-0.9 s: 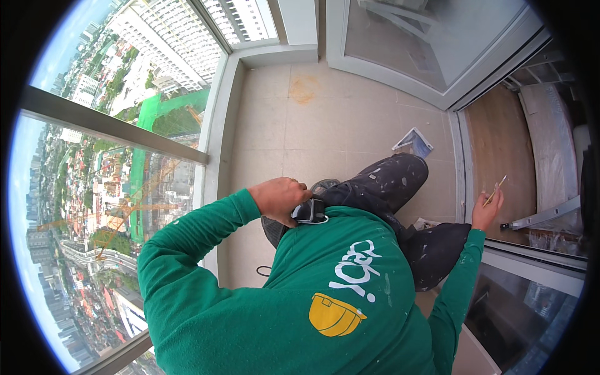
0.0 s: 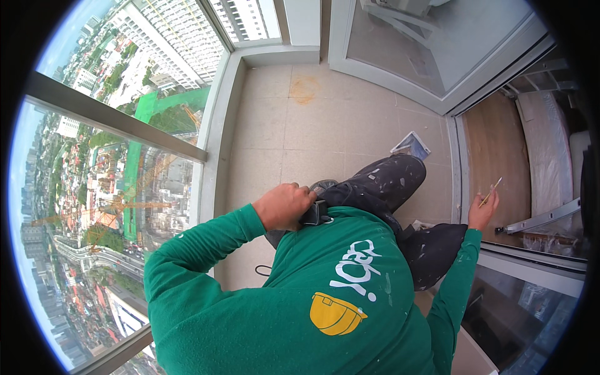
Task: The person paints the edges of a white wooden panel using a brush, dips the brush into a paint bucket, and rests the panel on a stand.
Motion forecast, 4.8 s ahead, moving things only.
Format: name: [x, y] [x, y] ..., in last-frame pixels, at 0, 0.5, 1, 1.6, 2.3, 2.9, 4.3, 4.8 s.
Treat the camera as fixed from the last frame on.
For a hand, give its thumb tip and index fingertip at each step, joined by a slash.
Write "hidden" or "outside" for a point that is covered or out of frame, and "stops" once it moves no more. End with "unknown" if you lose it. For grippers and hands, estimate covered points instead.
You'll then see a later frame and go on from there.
thin wooden paintbrush: [490, 192] [492, 192] [490, 192] [491, 192] [491, 191] [485, 178] [487, 184] [469, 178]
left hand: [294, 223]/[308, 199] [295, 222]/[307, 199] [295, 221]/[306, 200] [296, 218]/[306, 200] [274, 218]/[289, 195] [276, 187]/[279, 191] [379, 192]/[389, 191] [436, 165]/[435, 175]
right hand: [481, 194]/[494, 184] [481, 194]/[493, 183] [481, 193]/[493, 182] [481, 194]/[494, 184] [481, 192]/[494, 183] [474, 176]/[488, 174] [482, 185]/[488, 184] [459, 185]/[466, 184]

